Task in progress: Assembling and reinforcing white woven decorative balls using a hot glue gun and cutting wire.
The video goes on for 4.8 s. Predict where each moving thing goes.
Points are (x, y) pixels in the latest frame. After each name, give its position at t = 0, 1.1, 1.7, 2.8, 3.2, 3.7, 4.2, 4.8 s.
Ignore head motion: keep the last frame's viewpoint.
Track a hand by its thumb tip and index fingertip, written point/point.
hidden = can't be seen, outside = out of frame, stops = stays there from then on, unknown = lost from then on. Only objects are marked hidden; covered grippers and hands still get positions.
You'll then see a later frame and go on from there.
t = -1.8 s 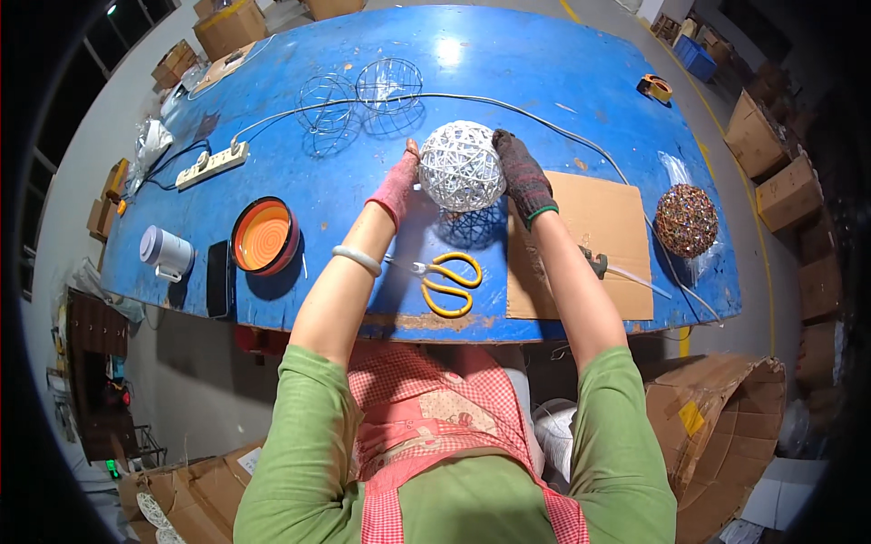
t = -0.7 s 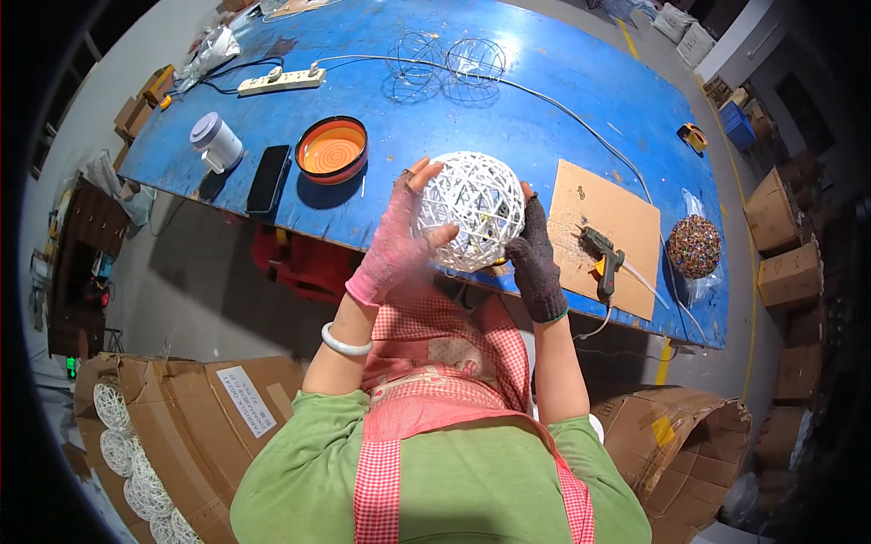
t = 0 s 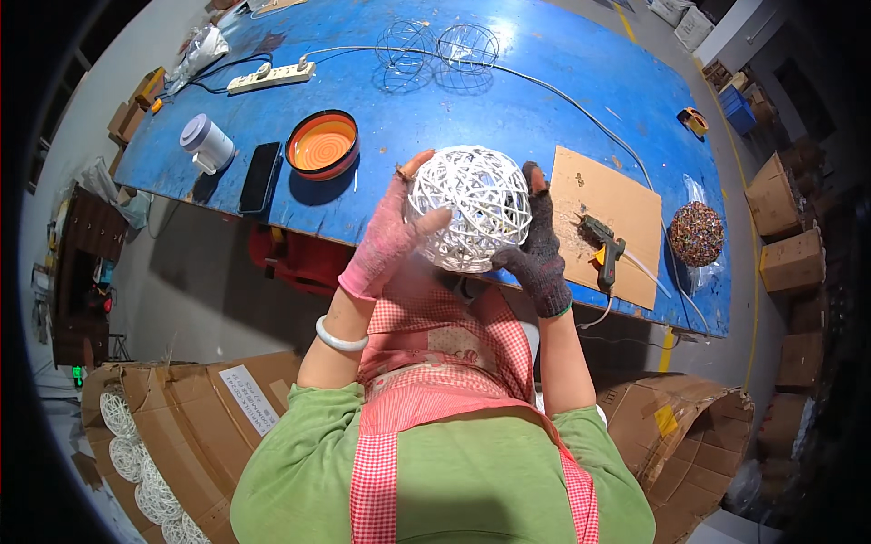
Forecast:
hot glue gun: (603, 238) (603, 238) (603, 238) (603, 238) (602, 234) (590, 247) (509, 276) (500, 269)
left hand: (451, 214)/(433, 153) (445, 203)/(439, 155) (446, 202)/(440, 157) (436, 223)/(440, 185) stops

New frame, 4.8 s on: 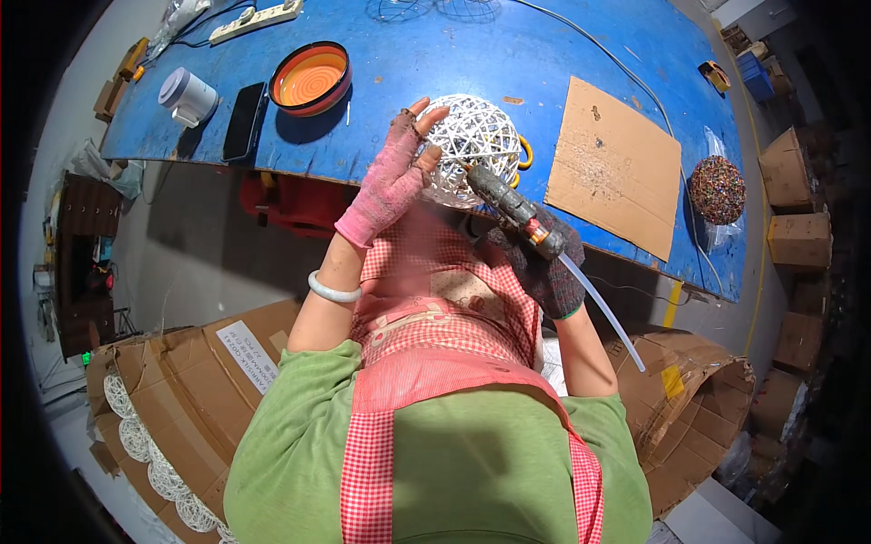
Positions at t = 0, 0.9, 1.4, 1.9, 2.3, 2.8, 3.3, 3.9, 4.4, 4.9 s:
white woven ball: (464, 150) (461, 153) (456, 148) (449, 157) (453, 161) (452, 162) (451, 161) (438, 156) (448, 142) (473, 124)
hot glue gun: (513, 208) (591, 178) (595, 166) (581, 174) (588, 180) (554, 217) (545, 211) (572, 171) (574, 173) (611, 168)
left hand: (440, 153)/(445, 110) (437, 164)/(434, 110) (432, 147)/(425, 86) (448, 180)/(443, 101) (447, 175)/(446, 106) (448, 176)/(448, 106) (446, 175)/(445, 105) (420, 158)/(412, 95) (437, 189)/(420, 85) (447, 132)/(435, 71)
right hand: (502, 240)/(510, 213) (562, 203)/(549, 194) (533, 190)/(522, 167) (532, 200)/(515, 172) (544, 202)/(528, 173) (497, 244)/(503, 222) (492, 242)/(497, 218) (529, 198)/(507, 189) (533, 205)/(514, 193) (574, 188)/(546, 172)

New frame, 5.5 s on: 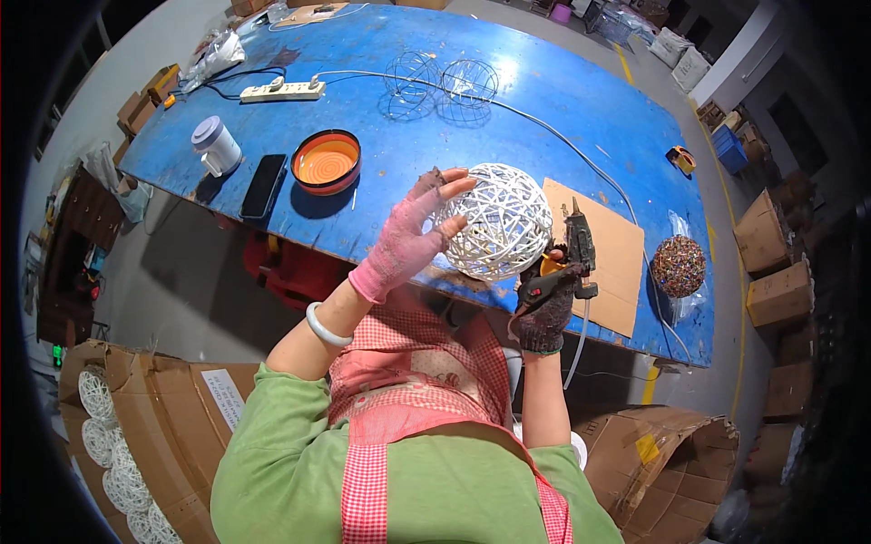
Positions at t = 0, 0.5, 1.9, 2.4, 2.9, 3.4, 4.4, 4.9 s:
white woven ball: (493, 220) (491, 236) (500, 251) (496, 248) (508, 248) (509, 248) (500, 283) hidden
hot glue gun: (580, 243) (586, 241) (581, 229) (577, 229) (594, 228) (597, 231) (652, 198) (582, 207)
left hand: (464, 226)/(473, 181) (471, 242)/(469, 176) (500, 240)/(488, 201) (481, 219)/(483, 198) (484, 229)/(488, 205) (483, 222)/(488, 204) (427, 263)/(466, 248) unknown
right hand: (575, 273)/(562, 250) (585, 268)/(565, 250) (558, 252)/(561, 235) (546, 251)/(559, 231) (567, 246)/(569, 229) (571, 251)/(578, 236) (577, 215)/(565, 204) (555, 220)/(540, 204)

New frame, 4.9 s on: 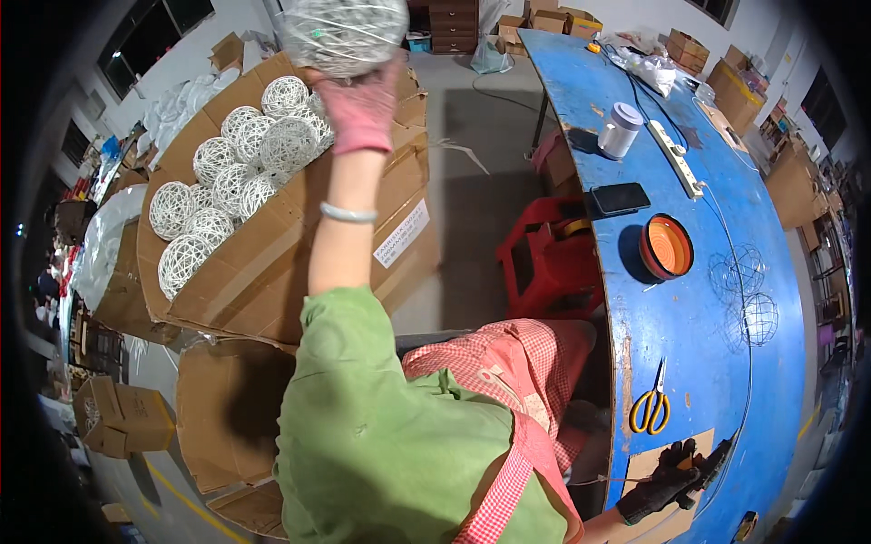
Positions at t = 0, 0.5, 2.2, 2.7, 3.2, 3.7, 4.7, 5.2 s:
hot glue gun: (710, 465) (687, 488) (648, 523) stops
yellow-handled scissors: (653, 398) (653, 398) (653, 398) (653, 398) (653, 398) (676, 405) (691, 403) (691, 403)
spherical wire frame: (739, 272) (739, 272) (739, 272) (739, 272) (739, 272) (739, 272) (712, 325) (668, 381)
white string: hidden hidden (536, 489) (553, 506) (573, 489) (518, 448) (543, 449) (603, 462)
left hand: (302, 61)/(337, 33) (428, 76)/(438, 72) (547, 477)/(535, 476) (544, 495)/(528, 493) (585, 458)/(599, 456) (659, 409)/(669, 408) (732, 302)/(716, 292) (689, 366)/(672, 365)
right hand: (694, 452)/(699, 433) (668, 494)/(671, 477) (521, 503)/(515, 497) (554, 494)/(552, 479) (623, 501)/(616, 491) (584, 471)/(579, 465) (576, 453)/(582, 454) (657, 414)/(667, 409)

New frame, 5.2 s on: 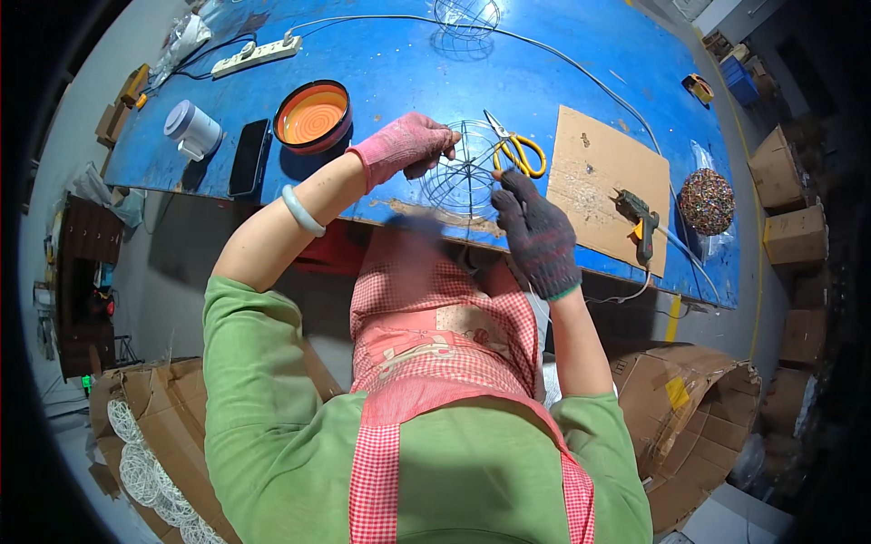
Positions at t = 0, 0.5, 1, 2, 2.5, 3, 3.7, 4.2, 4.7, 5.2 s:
white string: (528, 288) (535, 271) (545, 275) (587, 308) (596, 316) (576, 290) (581, 295) (566, 293) (550, 287) (579, 304)
left hand: (460, 135)/(450, 157) (450, 187)/(458, 174) (467, 171)/(465, 168) (460, 182)/(467, 174) (454, 179)/(460, 169) (445, 177)/(451, 167) (434, 175)/(439, 176) (448, 174)/(456, 169) (447, 183)/(442, 169) (451, 147)/(453, 156)
right hand: (499, 203)/(501, 183) (499, 175)/(502, 175) (538, 177)/(530, 163) (503, 187)/(509, 177) (508, 179)/(503, 173) (518, 162)/(527, 150) (504, 171)/(507, 159) (477, 182)/(487, 176) (476, 182)/(479, 177) (496, 178)/(505, 164)

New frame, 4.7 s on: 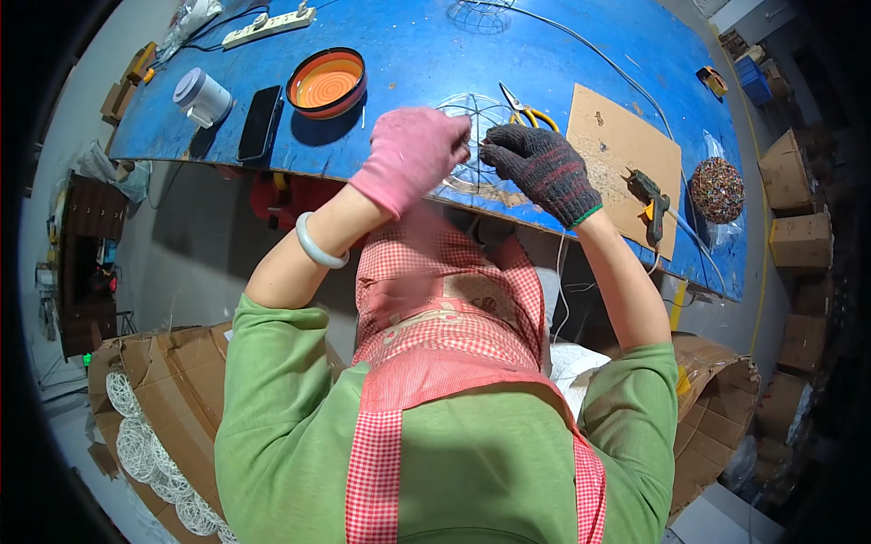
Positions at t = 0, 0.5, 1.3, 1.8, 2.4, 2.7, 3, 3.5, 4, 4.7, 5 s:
yellow-handled scissors: (524, 113) (524, 113) (524, 113) (524, 113) (523, 117) (517, 119) (530, 111) (556, 225) (538, 257) (528, 264) (529, 257)
spherical wire frame: (472, 143) (482, 153) (486, 161) (484, 168) (485, 162) (482, 181) (464, 171) (479, 183) (478, 182) (465, 209) (466, 210)
white string: (561, 258) (591, 276) (563, 251) (531, 247) (511, 233) (500, 248) (489, 245) (485, 262) (453, 270) (444, 287) (447, 287)
left hand: (460, 149)/(456, 136) (468, 111)/(468, 122) (483, 134)/(483, 129) (471, 140)/(474, 144) (452, 172)/(472, 153) (444, 181)/(459, 168) (435, 180)/(456, 170) (417, 174)/(436, 166) (414, 188)/(433, 171) (410, 207)/(428, 191) (417, 207)/(432, 196)
right hand: (490, 149)/(492, 146) (511, 146)/(520, 132) (503, 103)/(503, 101) (501, 135)/(502, 120) (533, 135)/(541, 128) (534, 140)/(541, 134) (531, 133)/(544, 128) (536, 243)/(528, 227) (524, 293)/(534, 256) (522, 296)/(525, 262) (517, 284)/(527, 244)

